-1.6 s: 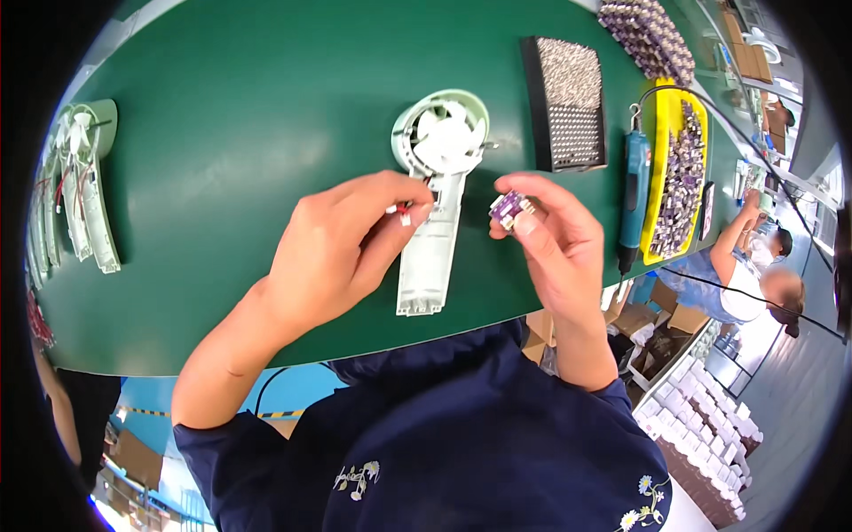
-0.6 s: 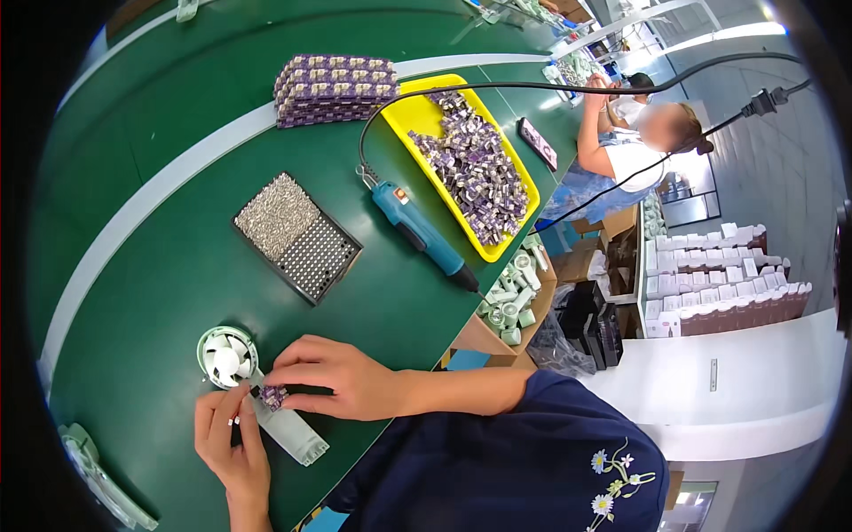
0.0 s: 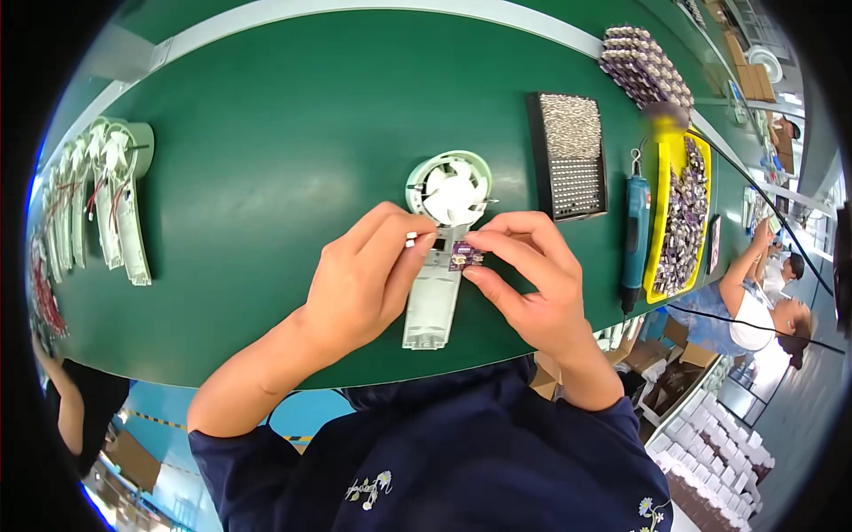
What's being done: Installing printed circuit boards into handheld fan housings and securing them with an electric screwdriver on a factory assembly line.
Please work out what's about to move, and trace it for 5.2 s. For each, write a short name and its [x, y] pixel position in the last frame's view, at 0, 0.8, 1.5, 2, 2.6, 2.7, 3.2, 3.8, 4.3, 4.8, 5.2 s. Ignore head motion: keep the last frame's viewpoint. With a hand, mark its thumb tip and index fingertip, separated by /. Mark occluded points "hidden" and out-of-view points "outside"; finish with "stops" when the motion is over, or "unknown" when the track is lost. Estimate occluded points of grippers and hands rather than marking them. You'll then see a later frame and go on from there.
mint green fan housing: [441, 241] [441, 244] [442, 240] [423, 242] [416, 239] [416, 239] [421, 240] [446, 236] [457, 239] stops
small purple circuit board: [466, 255] [446, 255] [445, 261] [428, 254] [424, 251] [423, 251] [429, 252] [449, 250] [461, 252] stops
teal electric screwdriver: [635, 239] [635, 239] [635, 239] [628, 222] [720, 264] [716, 260] [712, 257] [716, 308] [617, 378] [618, 369] [685, 280]
left hand: [423, 238]/[428, 225] [419, 230]/[422, 223] [421, 267]/[433, 251] [409, 265]/[414, 254] [404, 266]/[407, 253] [404, 265]/[407, 253] [409, 267]/[413, 254] [428, 260]/[430, 248] [440, 261]/[444, 249] stops
right hand: [471, 271]/[474, 235] [455, 272]/[454, 243] [447, 275]/[451, 244] [617, 236]/[636, 223] [738, 337]/[779, 239] [736, 330]/[774, 228] [724, 322]/[769, 213] [745, 412]/[807, 304] [611, 511]/[776, 370] [630, 469]/[748, 338] [758, 331]/[762, 212]

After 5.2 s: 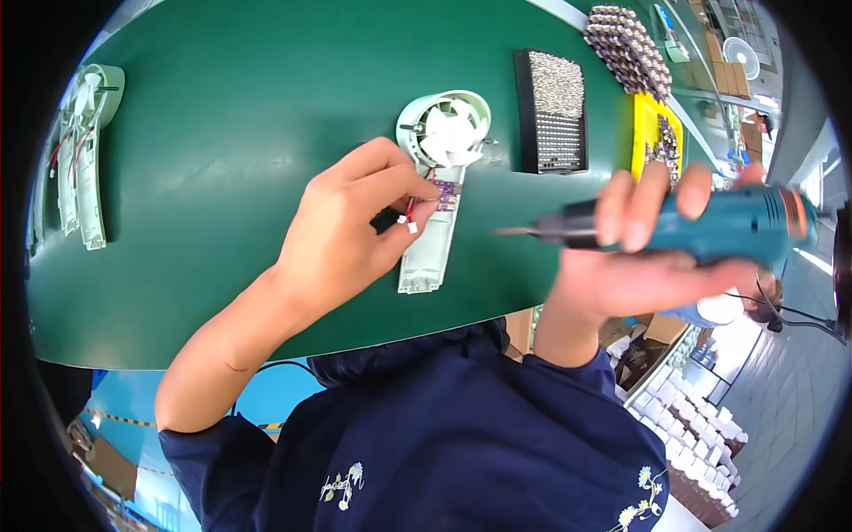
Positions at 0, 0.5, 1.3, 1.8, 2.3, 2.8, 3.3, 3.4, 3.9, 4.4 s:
teal electric screwdriver: [679, 226] [605, 196] stops
left hand: [416, 210]/[423, 196] [420, 199]/[423, 185] [410, 211]/[415, 194] [417, 210]/[427, 162] [417, 202]/[420, 173] [411, 207]/[428, 189] stops
right hand: [751, 277]/[751, 165] [586, 209]/[598, 179] [440, 249]/[416, 212] [437, 215]/[424, 182] [464, 186]/[457, 165] [471, 182]/[466, 154] [480, 175]/[483, 159] [483, 177]/[485, 162] [484, 203]/[480, 196] [483, 205]/[480, 195]

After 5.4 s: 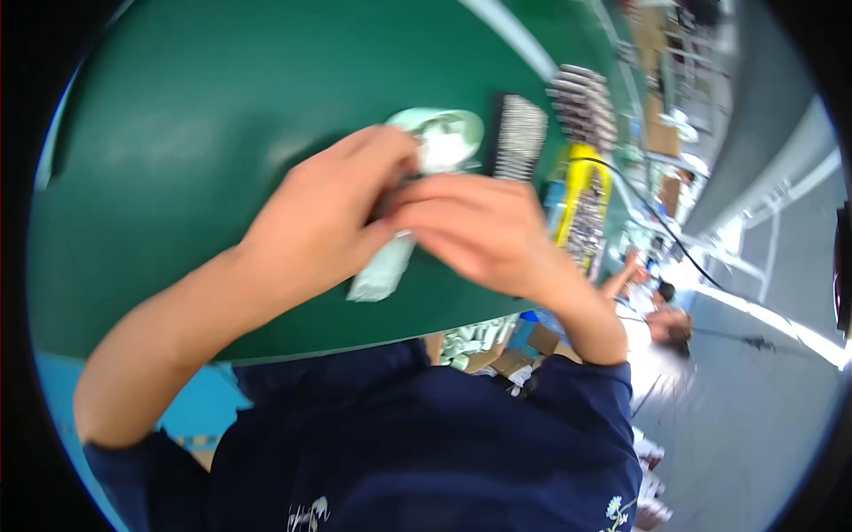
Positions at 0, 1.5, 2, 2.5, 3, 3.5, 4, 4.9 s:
mint green fan housing: [415, 199] [354, 185] [354, 207] [436, 184] [512, 54] outside outside outside
small purple circuit board: hidden hidden hidden [437, 187] [462, 96] hidden hidden hidden
left hand: [386, 211]/[405, 168] [411, 216]/[427, 167] [414, 205]/[433, 160] [419, 212]/[425, 169] [389, 170]/[369, 109] [387, 185]/[387, 177] [404, 182]/[407, 172] unknown
right hand: [417, 231]/[403, 216] [453, 212]/[450, 199] [459, 223]/[446, 207] [451, 226]/[423, 194] [455, 130]/[438, 107] outside outside/[555, 2] [525, 282]/[520, 275]

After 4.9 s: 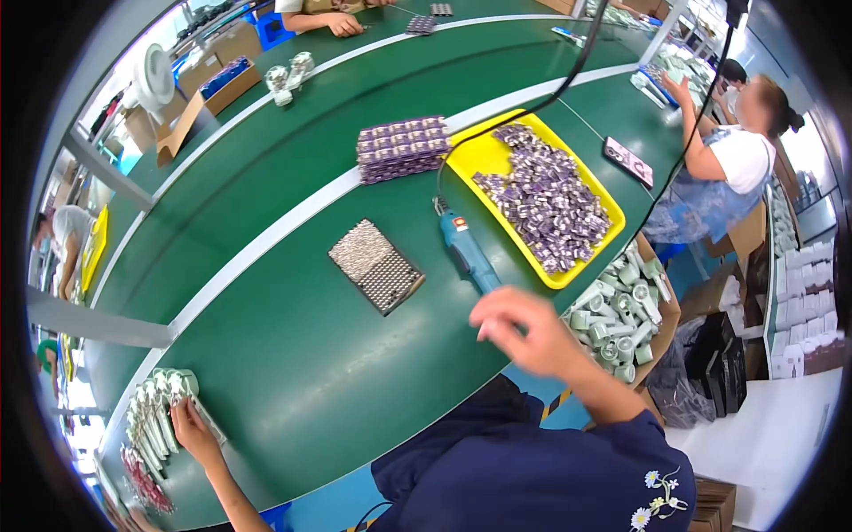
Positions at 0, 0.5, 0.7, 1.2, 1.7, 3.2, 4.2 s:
teal electric screwdriver: [469, 259] [469, 259] [469, 259] [469, 259] [469, 259] [491, 242] [426, 257]
mint green fan housing: [197, 406] [300, 361] [326, 354] [334, 360] stops
small purple circuit board: hidden hidden [536, 189] [387, 340] [349, 365] [337, 367] [336, 367]
left hand: [188, 404]/[185, 399] [276, 372]/[277, 370] [307, 367]/[307, 359] [351, 382]/[330, 358] [321, 362]/[312, 355] [334, 377]/[328, 369] [332, 379]/[325, 371]
right hand: [488, 322]/[479, 321] [533, 179]/[535, 168] [540, 193]/[534, 175] [390, 343]/[380, 326] [359, 376]/[344, 350] [495, 245]/[495, 228] [511, 289]/[400, 212]

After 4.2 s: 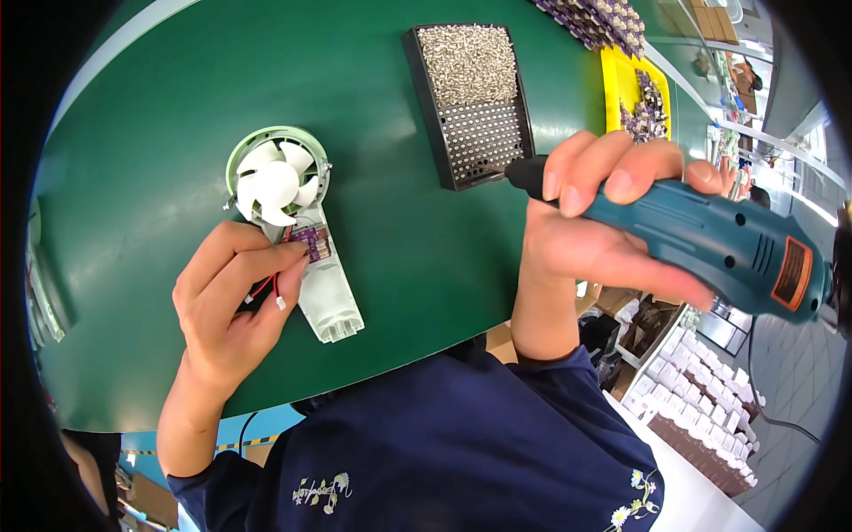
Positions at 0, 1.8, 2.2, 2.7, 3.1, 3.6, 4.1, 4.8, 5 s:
teal electric screwdriver: [679, 229] [610, 184] [487, 295] stops
mint green fan housing: [301, 230] [323, 224] [318, 225] [315, 230] [323, 225] [319, 233] [322, 239] [330, 234] [334, 232]
small purple circuit board: [311, 242] [333, 238] [324, 234] [326, 232] [327, 230] [322, 235] [328, 244] hidden hidden
left hand: [292, 259]/[291, 249] [317, 253]/[316, 233] [316, 250]/[302, 223] [325, 257]/[290, 199] [324, 242]/[292, 195] [327, 239]/[290, 201] [319, 235]/[290, 201] [322, 226]/[303, 189] [327, 224]/[305, 186]
right hand: [700, 323]/[722, 171] [609, 166]/[608, 167] [517, 206]/[520, 173] [332, 256]/[304, 247] [387, 221]/[380, 209] [391, 224]/[373, 222] [393, 223]/[366, 227] [403, 216]/[378, 218] [392, 211]/[367, 212]

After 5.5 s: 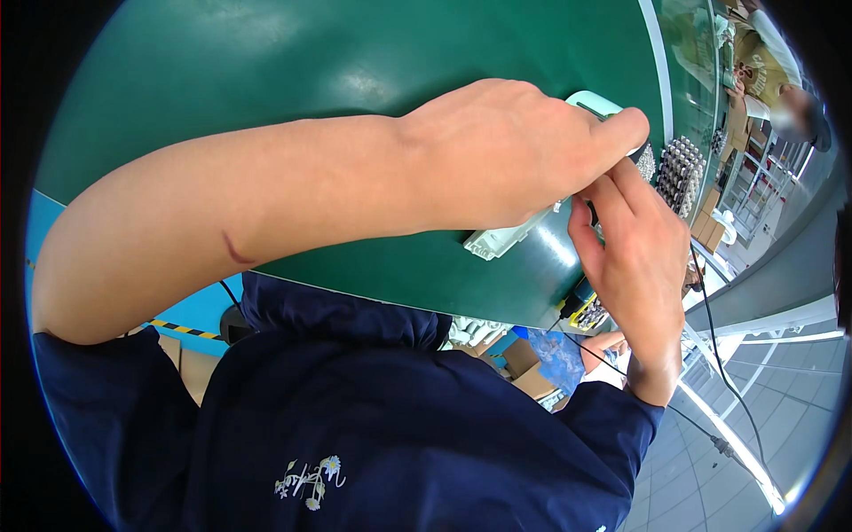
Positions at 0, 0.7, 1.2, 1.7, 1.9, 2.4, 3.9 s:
left hand: [561, 171]/[587, 144] [552, 176]/[603, 143] [541, 178]/[599, 139] [536, 181]/[610, 139] [539, 178]/[609, 139] [538, 170]/[596, 143] [528, 191]/[602, 124]
right hand: [583, 208]/[590, 195] [589, 200]/[589, 189] [592, 214]/[589, 187] [562, 205]/[563, 189] [571, 196]/[568, 182] [579, 193]/[588, 180] [551, 171]/[554, 177]

